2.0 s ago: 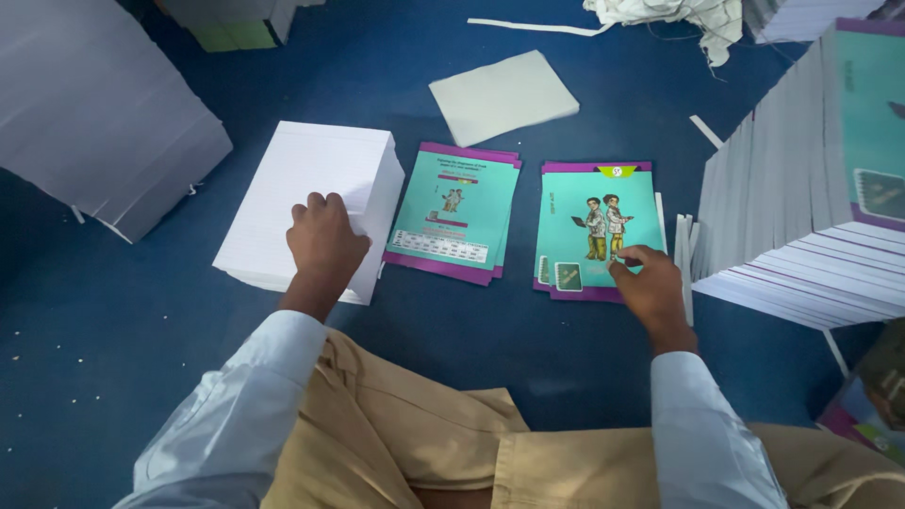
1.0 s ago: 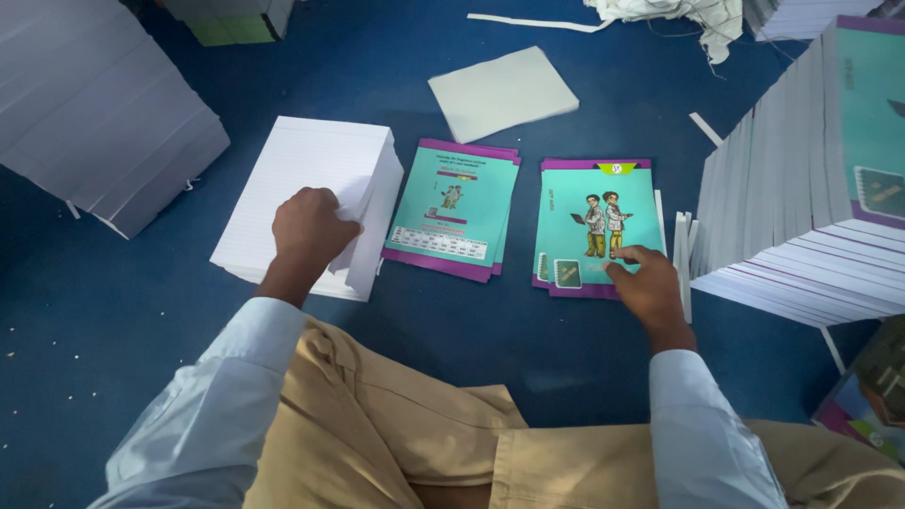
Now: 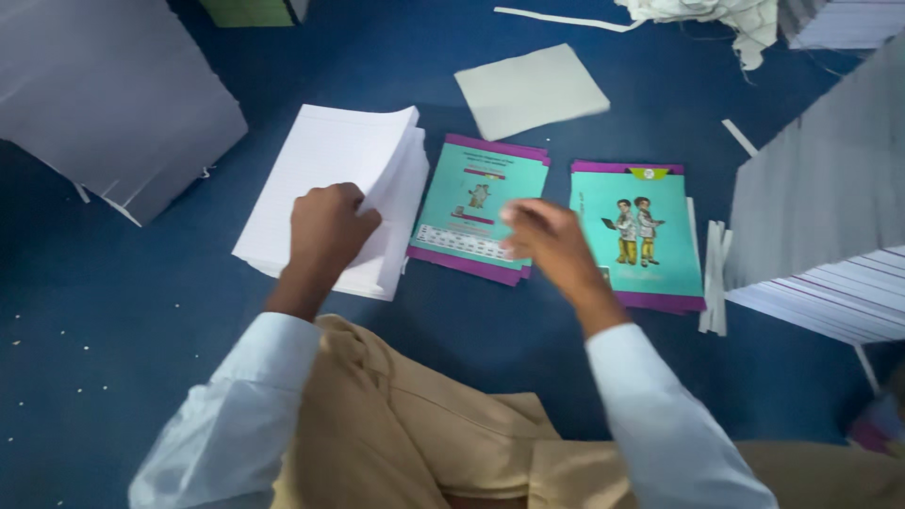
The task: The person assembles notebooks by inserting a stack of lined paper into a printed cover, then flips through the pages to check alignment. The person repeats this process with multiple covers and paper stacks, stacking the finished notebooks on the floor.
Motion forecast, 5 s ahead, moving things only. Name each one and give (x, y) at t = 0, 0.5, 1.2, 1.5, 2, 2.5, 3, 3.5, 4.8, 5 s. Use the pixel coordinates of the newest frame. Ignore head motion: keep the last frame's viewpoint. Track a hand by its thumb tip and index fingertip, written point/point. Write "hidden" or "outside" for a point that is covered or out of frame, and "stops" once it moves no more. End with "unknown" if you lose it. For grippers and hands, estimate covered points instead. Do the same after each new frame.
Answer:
bundle of white lined paper: (325, 184) (334, 187) (349, 190) (363, 187) (409, 135) (548, 180) (546, 235) (537, 247) (523, 230) (523, 230)
left hand: (373, 216)/(359, 205) (395, 217)/(374, 218) (418, 223)/(376, 194) (370, 191)/(325, 148) (339, 141)/(282, 119) (482, 179)/(471, 189) (493, 230)/(491, 235) (506, 258)/(493, 237) (491, 244)/(477, 228) (494, 242)/(478, 230)
right hand: (507, 214)/(505, 209) (395, 170)/(401, 193) (393, 187)/(396, 197) (401, 187)/(402, 183) (462, 151)/(467, 135) (603, 193)/(599, 179) (592, 245)/(585, 231) (586, 251)/(583, 253) (616, 300)/(619, 306) (618, 290)/(617, 300)

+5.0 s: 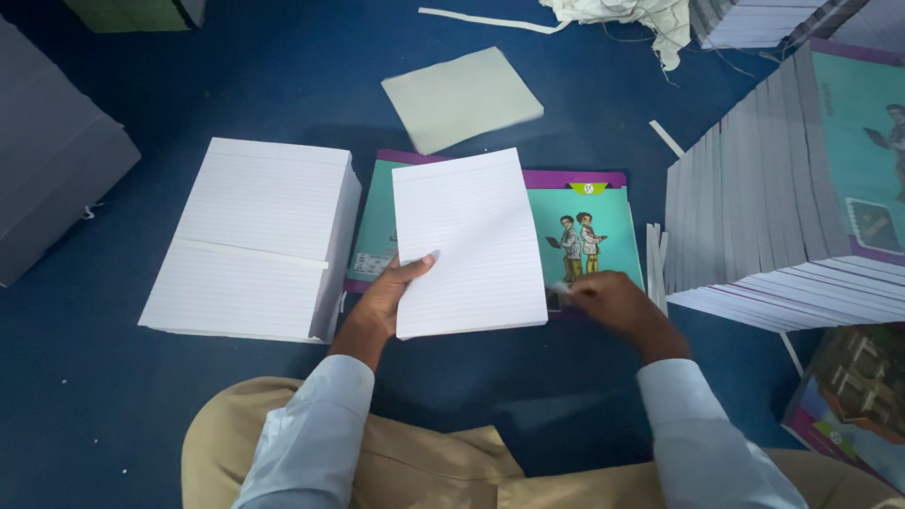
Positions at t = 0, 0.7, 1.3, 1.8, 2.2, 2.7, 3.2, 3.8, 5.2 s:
bundle of white lined paper: (468, 242) (480, 261) (467, 272) (484, 267) (485, 268) (485, 269) (485, 269) (486, 269) (525, 258)
teal front cover with two cartoon students: (583, 243) (613, 210) (521, 245) (494, 259) (493, 265) (493, 266) (493, 267) (489, 268) (528, 263)
left hand: (439, 259)/(422, 242) (453, 274)/(436, 255) (457, 271)/(451, 256) (448, 252)/(452, 251) (456, 260)/(459, 254) (455, 263)/(456, 256) (453, 264)/(457, 256) (458, 271)/(456, 256) (485, 267)/(482, 241)
right hand: (566, 294)/(566, 302) (591, 253)/(595, 246) (503, 308)/(507, 301) (473, 332)/(481, 325) (463, 341)/(466, 331) (464, 343)/(464, 340) (463, 343)/(462, 340) (456, 346)/(457, 343) (560, 274)/(550, 254)

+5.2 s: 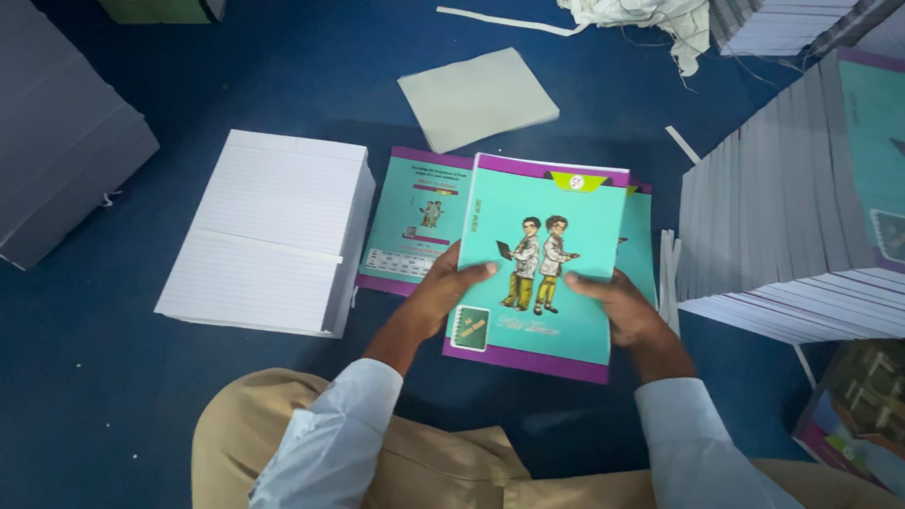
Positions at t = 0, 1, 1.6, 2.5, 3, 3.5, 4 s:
bundle of white lined paper: (534, 260) (577, 245) (596, 234) (556, 266) (541, 278) (534, 283) (528, 290)
teal front cover with two cartoon students: (539, 264) (585, 248) (611, 236) (561, 266) (545, 277) (538, 280) (529, 287)
teal back cover with printed table: (424, 219) (428, 220) (478, 187) (478, 268) (469, 277) (463, 286) hidden
left hand: (495, 267)/(492, 242) (460, 267)/(455, 268) (441, 239)/(440, 234) (463, 275)/(465, 267) (464, 260)/(473, 255) (483, 265)/(480, 260) (484, 275)/(476, 264)
right hand: (570, 277)/(559, 257) (612, 269)/(606, 247) (633, 262)/(613, 244) (583, 284)/(583, 266) (572, 291)/(570, 278) (563, 293)/(563, 276) (556, 293)/(557, 285)

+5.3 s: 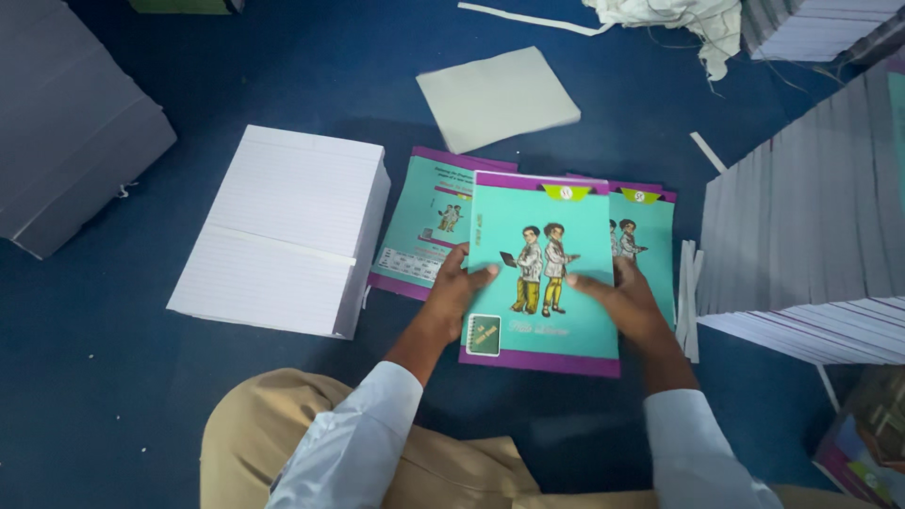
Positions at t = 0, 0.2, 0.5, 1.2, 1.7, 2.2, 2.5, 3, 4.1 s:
bundle of white lined paper: (540, 271) (536, 261) (528, 258) (521, 269) (519, 276) (526, 292) (532, 296) (532, 299) (521, 286)
teal front cover with two cartoon students: (542, 271) (536, 261) (528, 260) (521, 269) (522, 276) (527, 292) (532, 296) (532, 299) (522, 286)
clear plastic sheet: (498, 99) (498, 99) (498, 99) (498, 99) (498, 99) (498, 99) (498, 99) (500, 98) (533, 176)
left hand: (496, 269)/(489, 251) (492, 261)/(482, 241) (487, 258)/(478, 235) (486, 269)/(484, 251) (488, 274)/(484, 261) (493, 287)/(485, 274) (492, 293)/(482, 279) (495, 292)/(487, 280) (489, 279)/(483, 267)
right hand: (571, 278)/(592, 262) (574, 273)/(582, 263) (558, 291)/(554, 277) (548, 298)/(556, 286) (567, 215)/(592, 203) (515, 159)/(549, 127) (490, 150)/(549, 107) (486, 157)/(531, 137) (585, 188)/(590, 168)

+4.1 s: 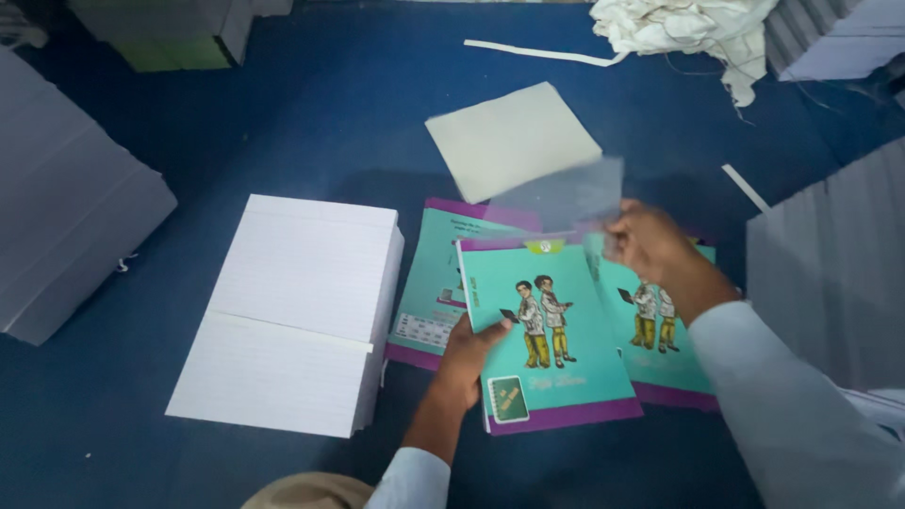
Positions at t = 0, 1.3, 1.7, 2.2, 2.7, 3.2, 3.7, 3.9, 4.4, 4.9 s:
bundle of white lined paper: (544, 329) (539, 313) (538, 312) (543, 308) (552, 311) (559, 310) (594, 285) (607, 300) (602, 259) (583, 268)
teal front cover with two cartoon students: (546, 329) (539, 313) (538, 311) (546, 304) (558, 299) (563, 305) (594, 282) (607, 297) (595, 280) (576, 291)
clear plastic sheet: (554, 219) (540, 316) (540, 315) (548, 312) (562, 309) (568, 319) (602, 297) (615, 310) (604, 292) (584, 301)
left hand: (511, 325)/(502, 309) (505, 305)/(500, 291) (500, 305)/(500, 292) (506, 302)/(508, 291) (514, 300)/(515, 292) (525, 310)/(513, 294) (421, 269)/(486, 256) (428, 252)/(487, 268) (495, 282)/(495, 263) (486, 292)/(474, 251)
right hand: (606, 221)/(609, 198) (614, 328)/(610, 303) (603, 335)/(610, 306) (628, 341)/(627, 359) (691, 359)/(590, 357) (609, 348)/(609, 334) (677, 313)/(664, 287) (696, 320)/(671, 288) (663, 304)/(661, 280) (645, 312)/(647, 291)

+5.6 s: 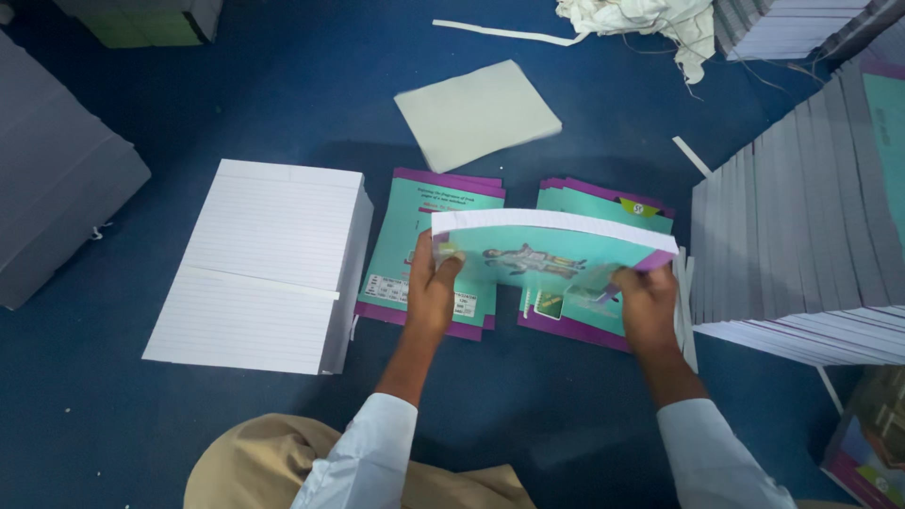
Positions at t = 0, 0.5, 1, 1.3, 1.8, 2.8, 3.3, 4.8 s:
bundle of white lined paper: (552, 240) (553, 237) (553, 237) (549, 238) (545, 234) (549, 238) (528, 201) (556, 220)
teal front cover with two cartoon students: (544, 262) (546, 259) (546, 260) (541, 259) (540, 257) (545, 258) (536, 219) (550, 245)
clear plastic sheet: (544, 262) (546, 259) (546, 260) (541, 259) (540, 257) (545, 258) (536, 219) (550, 245)
left hand: (458, 257)/(451, 221) (465, 255)/(451, 227) (466, 251)/(453, 227) (465, 250)/(455, 228) (467, 249)/(457, 225) (477, 245)/(461, 221) (490, 246)/(480, 218) (484, 251)/(463, 223)
right hand: (617, 274)/(618, 258) (617, 277)/(625, 255) (618, 276)/(615, 262) (611, 274)/(612, 253) (603, 227)/(625, 159) (535, 244)/(538, 228) (574, 213)/(570, 192) (569, 261)/(586, 235)

